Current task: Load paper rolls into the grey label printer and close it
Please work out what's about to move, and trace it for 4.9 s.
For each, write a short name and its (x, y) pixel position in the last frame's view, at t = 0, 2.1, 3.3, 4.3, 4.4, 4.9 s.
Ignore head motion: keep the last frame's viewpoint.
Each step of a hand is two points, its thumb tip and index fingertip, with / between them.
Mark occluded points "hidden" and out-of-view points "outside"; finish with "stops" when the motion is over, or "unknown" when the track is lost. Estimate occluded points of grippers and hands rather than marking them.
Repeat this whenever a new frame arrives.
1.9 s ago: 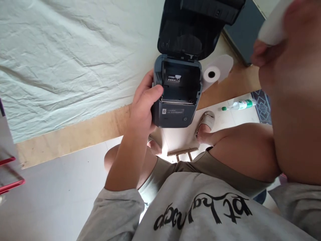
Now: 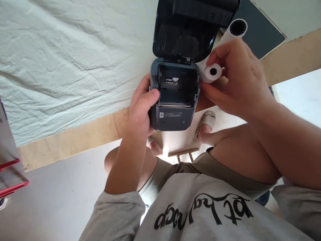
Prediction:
grey label printer: (176, 89) (175, 94) (177, 93) (176, 93) (174, 93) (173, 83)
white paper roll with small core: (211, 74) (186, 78) (181, 114) (177, 116) (175, 115) (175, 92)
left hand: (155, 84)/(167, 76) (162, 94)/(159, 62) (173, 111)/(162, 65) (150, 83)/(161, 91) (149, 84)/(160, 92) (154, 83)/(163, 71)
right hand: (206, 87)/(207, 68) (195, 90)/(191, 77) (208, 80)/(204, 53) (186, 102)/(181, 65) (183, 110)/(178, 67) (197, 72)/(210, 27)

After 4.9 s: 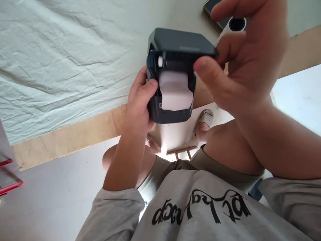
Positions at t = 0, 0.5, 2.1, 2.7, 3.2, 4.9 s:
grey label printer: (173, 77) (173, 85) (174, 84) (174, 84) (173, 89) (175, 84)
white paper roll with small core: (175, 87) (177, 87) (209, 71) stops
white paper roll with wide black core: (234, 28) (234, 28) (229, 34) (231, 44) (191, 69) (177, 92)
left hand: (153, 77)/(162, 66) (157, 81)/(172, 74) (157, 81)/(163, 65) (157, 81)/(163, 65) (166, 91)/(162, 64) (170, 113)/(158, 58)
right hand: (196, 65)/(210, 20) (184, 85)/(185, 77) (224, 54)/(230, 16) (223, 60)/(226, 20) (184, 79)/(186, 64) (203, 96)/(202, 85)

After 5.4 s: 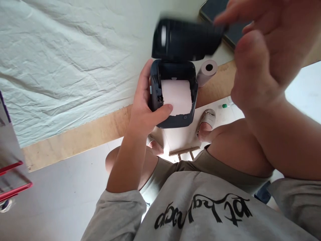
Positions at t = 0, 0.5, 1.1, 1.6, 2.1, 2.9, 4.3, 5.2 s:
grey label printer: (174, 84) (174, 90) (164, 82) (166, 77) (167, 78) (166, 75) (168, 76) (169, 76)
white paper roll with wide black core: (176, 94) (176, 111) (173, 107) (171, 101) (170, 93) (170, 79) (267, 23) (224, 40)
left hand: (170, 115)/(157, 62) (170, 92)/(167, 75) (159, 94)/(149, 66) (133, 71)/(160, 64) unknown

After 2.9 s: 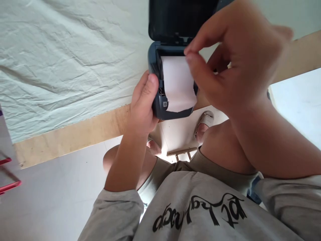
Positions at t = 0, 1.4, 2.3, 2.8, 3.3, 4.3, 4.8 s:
grey label printer: (172, 74) (173, 75) (174, 75) (176, 75) (175, 75) (176, 81) (174, 73)
white paper roll with small core: (210, 74) (210, 74) (210, 74) (211, 76) (208, 79) (183, 65) (176, 83)
white paper roll with wide black core: (177, 77) (272, 29) (230, 43) stops
left hand: (148, 73)/(171, 69) (152, 64)/(163, 57) (155, 66)/(161, 58) (158, 67)/(163, 59) (159, 66)/(163, 59) (162, 68)/(165, 60) (173, 94)/(162, 61)
right hand: (193, 59)/(187, 57) (241, 41)/(241, 46) (231, 66)/(234, 23) (209, 87)/(204, 63) (206, 89)/(197, 74) (193, 71)/(187, 63) (185, 104)/(190, 99)

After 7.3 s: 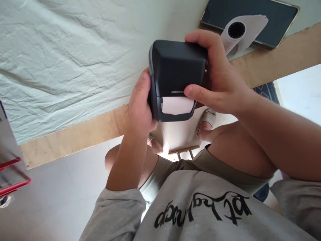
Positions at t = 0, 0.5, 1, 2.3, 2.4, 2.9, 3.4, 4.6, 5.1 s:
grey label printer: (177, 80) (175, 79) (175, 78) (175, 72) (175, 72) (181, 77) (177, 76) stops
white paper roll with small core: (178, 105) (176, 105) (177, 104) (178, 77) (178, 77) (181, 84) hidden (209, 72) (209, 72)
left hand: (137, 66)/(170, 69) (131, 66)/(162, 73) (144, 75)/(148, 90) (142, 66)/(171, 66) (141, 66)/(170, 66) (155, 75)/(176, 71) (154, 63)/(166, 63) stops
right hand: (184, 94)/(183, 41) (189, 97)/(180, 44) (192, 92)/(180, 44) (206, 62)/(198, 52) (202, 66)/(194, 56) (187, 89)/(181, 70) unknown

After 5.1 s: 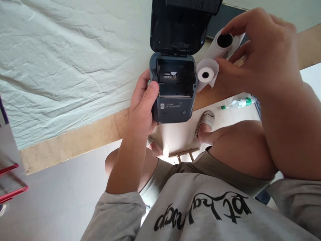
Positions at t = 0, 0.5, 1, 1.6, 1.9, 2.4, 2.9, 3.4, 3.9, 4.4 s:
grey label printer: (174, 82) (173, 82) (173, 82) (173, 82) (173, 83) (173, 83) (173, 84) (171, 90) (171, 81) (175, 86)
white paper roll with wide black core: (221, 46) (225, 48) (223, 53) (225, 50) (228, 49) (225, 51) (208, 60) (169, 77) (173, 90) (178, 105)
left hand: (153, 74)/(164, 70) (152, 74)/(163, 70) (152, 74)/(163, 72) (152, 75)/(164, 71) (153, 74)/(163, 70) (152, 74)/(163, 70) (160, 80)/(162, 71) (159, 81)/(163, 74) (172, 93)/(164, 76) (170, 102)/(162, 74)
right hand: (220, 66)/(219, 40) (216, 67)/(216, 50) (213, 72)/(212, 51) (220, 69)/(216, 40) (226, 68)/(218, 33) (219, 69)/(215, 36) (202, 78)/(185, 50) (190, 74)/(184, 79) (188, 104)/(191, 95) (225, 50)/(212, 28)

